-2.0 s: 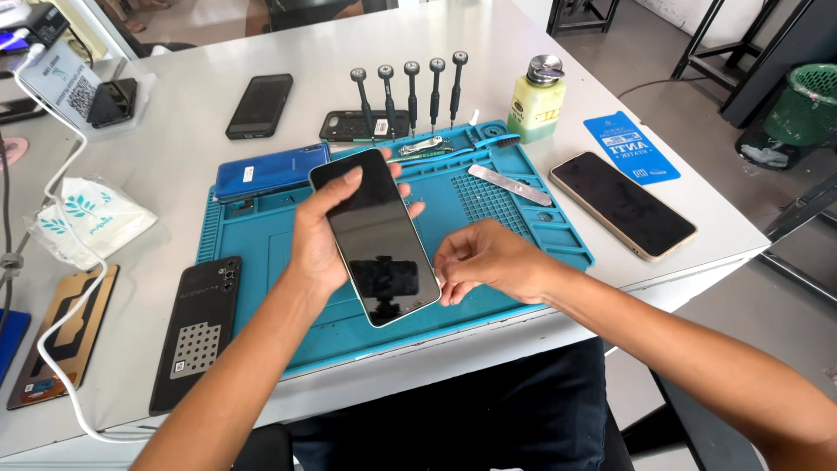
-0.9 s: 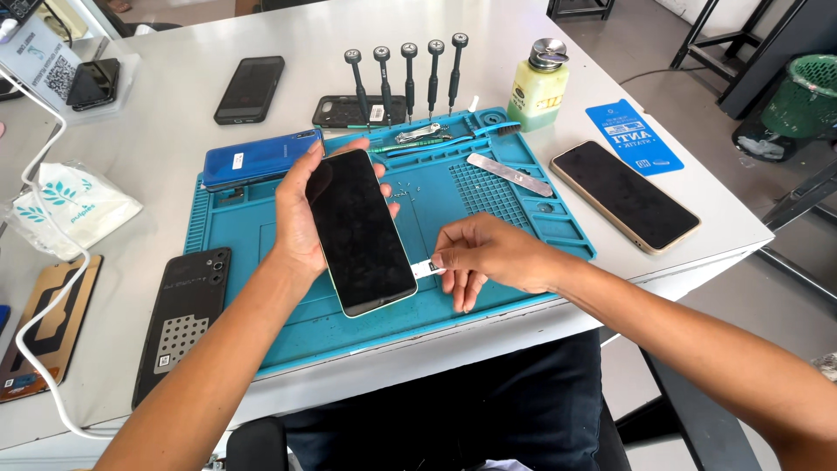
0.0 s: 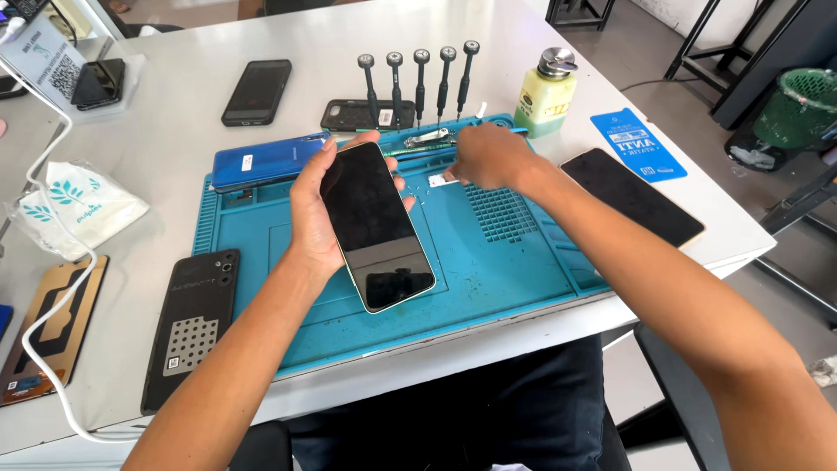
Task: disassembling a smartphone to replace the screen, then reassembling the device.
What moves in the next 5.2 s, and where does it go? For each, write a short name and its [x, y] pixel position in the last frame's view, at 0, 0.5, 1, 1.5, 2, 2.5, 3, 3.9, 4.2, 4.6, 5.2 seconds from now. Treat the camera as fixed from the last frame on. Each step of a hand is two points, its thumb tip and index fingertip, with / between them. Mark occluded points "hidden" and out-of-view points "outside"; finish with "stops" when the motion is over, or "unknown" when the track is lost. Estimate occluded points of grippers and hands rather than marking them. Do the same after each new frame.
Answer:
light green smartphone: [375, 226] [380, 217] [418, 265] [435, 260] [429, 264] [431, 273] [431, 274] [430, 270] [431, 273] stops
flat metal pry tool: [523, 182] [523, 182] [523, 182] [525, 182] [517, 138] [571, 171] [559, 196] [543, 277] [570, 257] [572, 256] [552, 281]
black phone back cover with dotted patch: [192, 330] [192, 330] [231, 345] stops
left hand: [334, 142]/[376, 132] [350, 148]/[368, 126] [384, 228]/[401, 224] [364, 247]/[383, 255] [354, 252]/[377, 262] [354, 251]/[377, 265] [363, 251]/[370, 284] [359, 246]/[377, 284] [360, 246]/[376, 285] [364, 243]/[370, 284] [364, 257]/[369, 294]
right hand: [451, 170]/[464, 178] [417, 227]/[423, 218] [457, 247]/[456, 239] [511, 168]/[514, 160] [529, 164]/[533, 164] [531, 218]/[531, 205] [510, 229]/[529, 245] [506, 235]/[506, 245] [509, 231]/[517, 235] [515, 240]/[524, 243] [509, 241]/[518, 253]

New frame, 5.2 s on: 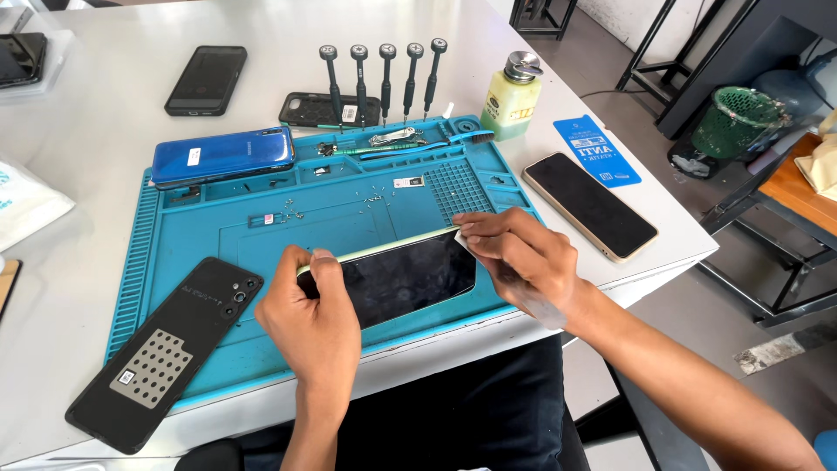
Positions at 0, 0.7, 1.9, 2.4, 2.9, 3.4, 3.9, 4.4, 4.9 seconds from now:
light green smartphone: [391, 277] [390, 285] [390, 276] [389, 279] [378, 285] [392, 267] [391, 281] [406, 272] [390, 259]
flat metal pry tool: [514, 280] [492, 278] [515, 248] [487, 279] [433, 299] [416, 333] [482, 354] [520, 264] [519, 266]
left hand: [319, 255]/[324, 295] [310, 261]/[328, 301] [317, 262]/[329, 297] [318, 266]/[327, 300] [313, 260]/[323, 300] [307, 282]/[332, 304] [378, 288]/[348, 256] [459, 268]/[376, 246] [439, 246]/[356, 225]
right hand: [471, 239]/[480, 251] [433, 246]/[442, 256] [464, 224]/[476, 236] [433, 240]/[451, 252] [406, 258]/[418, 262] [360, 287]/[383, 293] [417, 286]/[430, 291] [439, 263]/[468, 273] [442, 259]/[470, 265]

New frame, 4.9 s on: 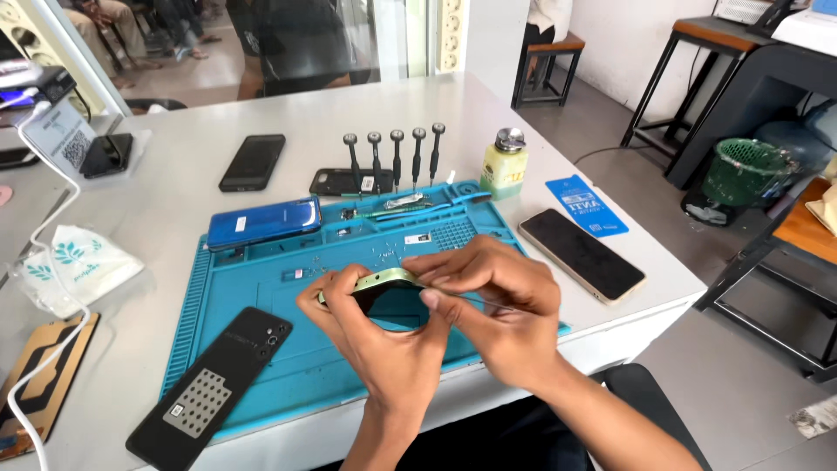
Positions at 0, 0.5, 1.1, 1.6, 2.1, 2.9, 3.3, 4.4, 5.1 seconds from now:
light green smartphone: [391, 297] [391, 293] [421, 272] [453, 260] [452, 252] [445, 255] [438, 271] [442, 257] [419, 255]
flat metal pry tool: [484, 298] [473, 294] [479, 336] [524, 325] [507, 312] [462, 260] [467, 270] [521, 258] [456, 284]
left hand: [430, 288]/[367, 273] [427, 282]/[371, 271] [454, 258]/[411, 246] [480, 247]/[458, 233] [465, 256]/[438, 215] [473, 264]/[409, 211] [482, 261]/[413, 242] [485, 263]/[406, 231] [470, 262]/[410, 237]
right hand: [427, 295]/[448, 298] [422, 284]/[438, 289] [458, 257]/[463, 269] [489, 256]/[496, 263] [473, 237]/[475, 260] [442, 232]/[457, 242] [459, 243]/[467, 255] [457, 239]/[461, 243] [435, 240]/[433, 259]

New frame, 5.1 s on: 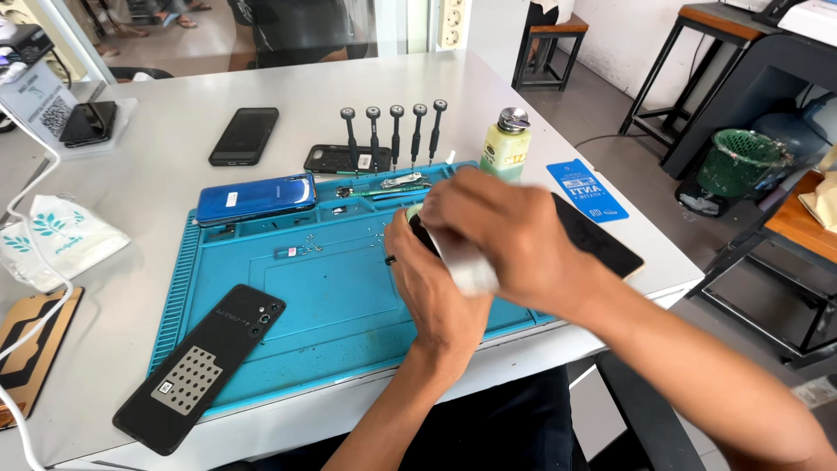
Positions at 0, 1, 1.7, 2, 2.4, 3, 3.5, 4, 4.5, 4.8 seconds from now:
light green smartphone: [421, 229] [403, 291] [375, 305] [426, 283] [409, 284] [405, 293] [397, 298] [393, 296] [431, 276] [412, 284]
flat metal pry tool: [462, 258] [562, 256] [497, 313] [513, 307] [494, 281] [459, 254] [445, 268] [420, 326] [369, 345] [368, 343]
left hand: [473, 238]/[412, 210] [425, 295]/[468, 245] [433, 290]/[457, 251] [392, 287]/[369, 237] [345, 279]/[375, 253] [345, 283]/[376, 263] [341, 280]/[370, 260] [343, 279]/[372, 255] [330, 278]/[369, 249] [309, 297]/[321, 249]
right hand: [440, 211]/[439, 231] [501, 256]/[507, 255] [470, 264]/[472, 272] [480, 264]/[482, 268] [455, 250]/[455, 266] [429, 262]/[433, 264] [409, 277]/[416, 275] [374, 292]/[380, 306] [340, 298]/[348, 312] [344, 286]/[344, 302]

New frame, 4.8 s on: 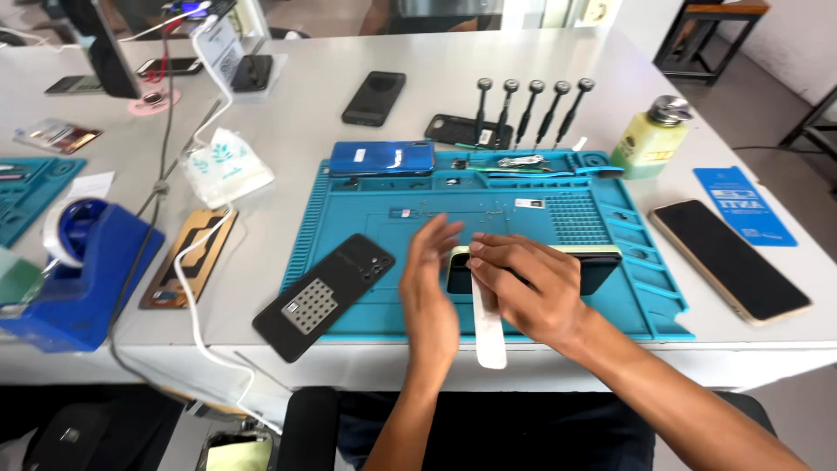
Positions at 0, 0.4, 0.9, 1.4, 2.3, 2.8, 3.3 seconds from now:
light green smartphone: [536, 268] [557, 255] [614, 237] [630, 231] [593, 216] [592, 212] [586, 210]
flat metal pry tool: [487, 315] [677, 306] [725, 297] [776, 259] [738, 239] [731, 244] [691, 252]
left hand: [430, 259]/[447, 217] [601, 267]/[495, 226] [647, 237]/[609, 195] [678, 236]/[634, 185] [616, 223]/[597, 177] [617, 210]/[591, 177] [608, 215]/[589, 178]
right hand: [473, 256]/[469, 271] [604, 240]/[619, 252] [654, 240]/[674, 248] [691, 230]/[700, 236] [655, 207]/[673, 215] [652, 200]/[665, 212] [638, 194]/[650, 207]

